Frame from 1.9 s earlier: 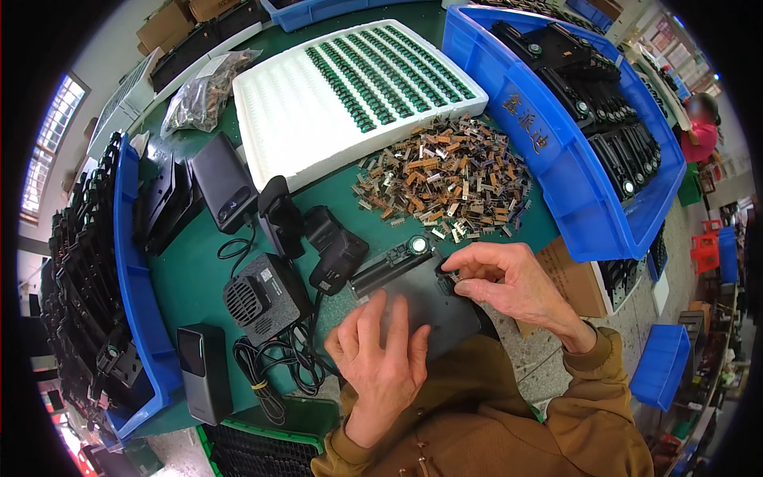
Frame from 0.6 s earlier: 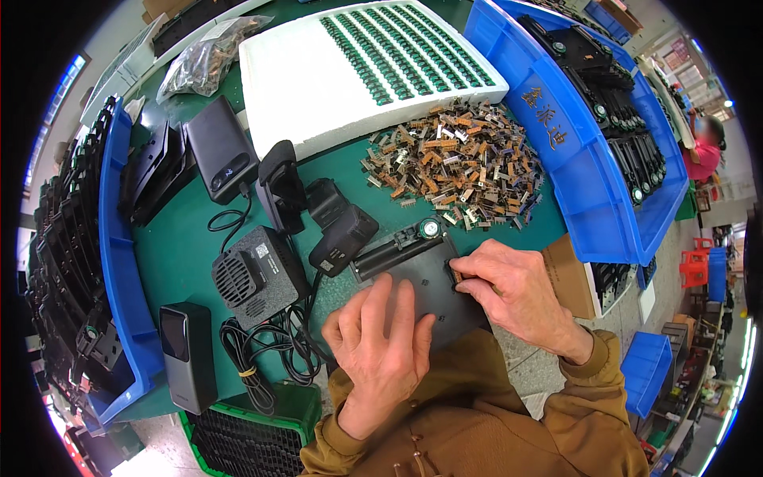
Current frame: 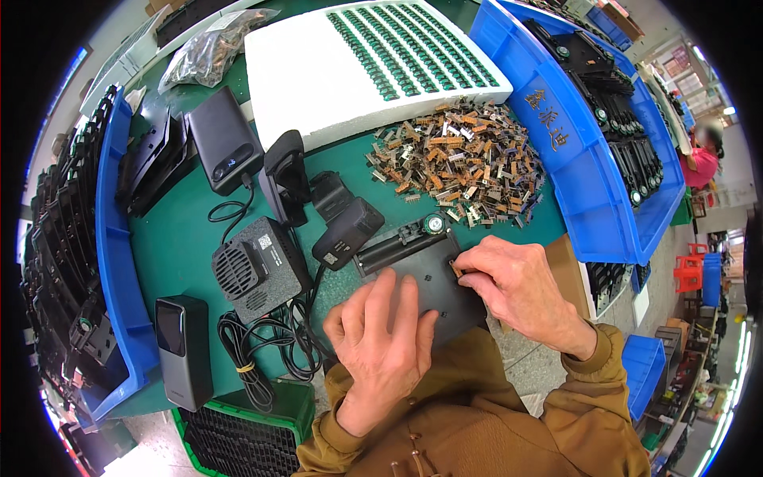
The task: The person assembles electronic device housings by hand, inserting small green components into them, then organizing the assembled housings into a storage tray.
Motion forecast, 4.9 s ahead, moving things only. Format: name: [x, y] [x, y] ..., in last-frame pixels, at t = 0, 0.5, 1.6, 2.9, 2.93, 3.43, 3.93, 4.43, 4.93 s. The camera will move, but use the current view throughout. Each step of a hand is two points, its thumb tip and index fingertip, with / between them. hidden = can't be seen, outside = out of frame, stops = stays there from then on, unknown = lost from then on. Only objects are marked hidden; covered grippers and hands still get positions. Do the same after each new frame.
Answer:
black plastic housing plate: [423, 281] hidden [422, 291] [470, 295] [474, 295] [566, 259] [622, 157] [623, 114] [602, 51]
small copper and metal clip: [457, 270] [458, 272] [456, 272] [520, 291] [526, 290] [619, 275] [652, 188] [642, 139] [618, 70]
right hand: [469, 279]/[463, 267] [467, 278]/[466, 269] [449, 248]/[425, 225] [515, 263]/[515, 237] [523, 262]/[524, 235] [626, 236]/[639, 206] [666, 180]/[674, 158] [659, 139]/[667, 130] [638, 71]/[645, 64]

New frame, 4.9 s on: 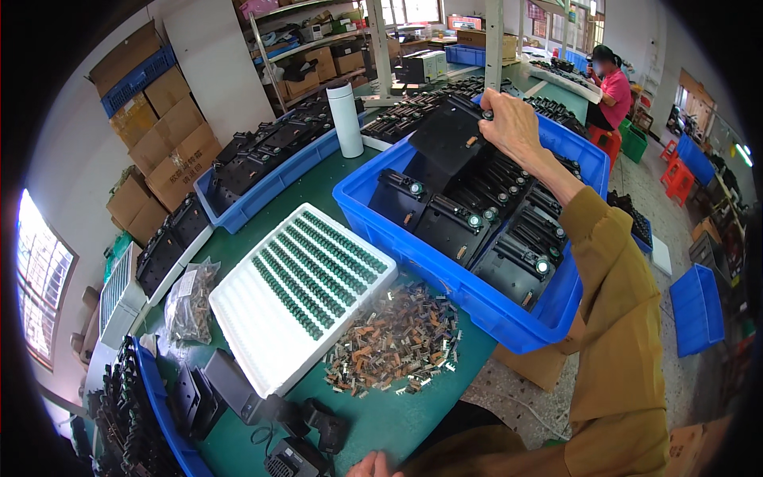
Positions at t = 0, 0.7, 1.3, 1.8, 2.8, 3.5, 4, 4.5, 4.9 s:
black plastic housing plate: [451, 136] [433, 148] [431, 156] [422, 161] stops
black plastic housing plate: [188, 399] [188, 399] [188, 399] [188, 399] [188, 399] [199, 384] [191, 373] [409, 424] [414, 436]
small copper and metal clip: [472, 141] [452, 150] [448, 157] hidden hidden hidden hidden hidden hidden
left hand: [397, 471]/[380, 455] [399, 472]/[382, 457] [398, 472]/[382, 458] [402, 468]/[384, 456] [438, 451]/[408, 441] [428, 458]/[406, 443] [433, 451]/[407, 440] [390, 466]/[383, 456] [408, 462]/[391, 449]
right hand: [487, 122]/[488, 107] [466, 125]/[464, 114] [458, 130]/[458, 122] [449, 135]/[451, 118] [192, 399]/[178, 364] [212, 390]/[190, 351] [182, 355]/[178, 342] [442, 415]/[435, 400] [441, 429]/[439, 406]

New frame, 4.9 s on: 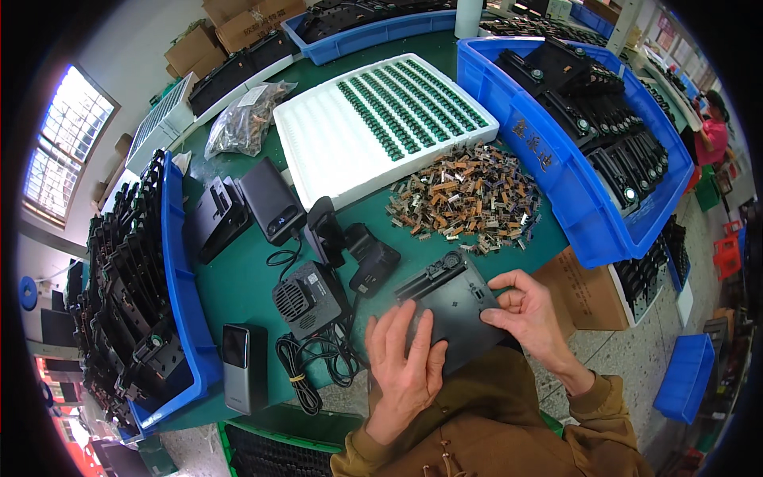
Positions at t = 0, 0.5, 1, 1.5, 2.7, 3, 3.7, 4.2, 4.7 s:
small round green component: hidden hidden hidden hidden hidden hidden [401, 144] [454, 254] [443, 259]
right hand: [484, 315]/[489, 290] [478, 300]/[484, 279] [472, 254]/[474, 244] [401, 133]/[394, 131] [416, 161]/[410, 160] [412, 159]/[412, 155] [405, 141]/[392, 139] [461, 247]/[447, 246] [449, 259]/[437, 255]

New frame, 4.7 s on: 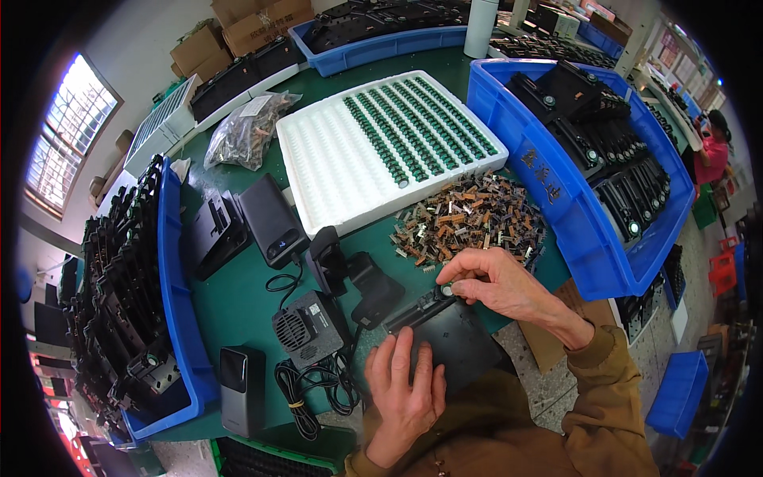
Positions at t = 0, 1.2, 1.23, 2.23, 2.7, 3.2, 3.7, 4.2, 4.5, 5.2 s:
small copper and metal clip: hidden hidden hidden hidden hidden [485, 284] [486, 285] [492, 301] [495, 306] [477, 322]
right hand: [453, 290]/[441, 285] [460, 297]/[448, 278] [460, 295]/[448, 279] [457, 295]/[445, 283] [455, 299]/[444, 284] [528, 299]/[524, 284] [495, 302]/[490, 289] [497, 310]/[492, 297] [497, 312]/[495, 305] [481, 333]/[478, 315]

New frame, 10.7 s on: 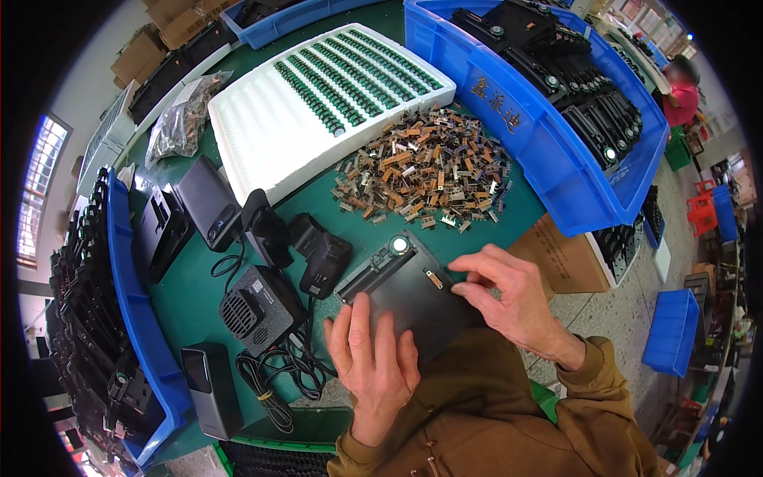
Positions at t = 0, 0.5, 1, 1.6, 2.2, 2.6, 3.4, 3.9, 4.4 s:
black plastic housing plate: [407, 295] [403, 299] [535, 287] [635, 68] [610, 71] [599, 76] stops
small round green component: [399, 244] [394, 241] [532, 196] hidden hidden hidden hidden hidden hidden
small copper and metal clip: [435, 280] [428, 277] [565, 252] hidden hidden hidden hidden hidden hidden
left hand: [402, 333]/[384, 316] [402, 332]/[377, 309] [401, 372]/[359, 312] [393, 344]/[371, 318] [389, 334]/[368, 309] [398, 333]/[372, 316] stops
right hand: [460, 291]/[457, 276] [467, 305]/[461, 293] [602, 292]/[588, 273] [659, 100]/[658, 99] [624, 92]/[627, 90] [617, 93]/[620, 92] [606, 91]/[611, 97] stops

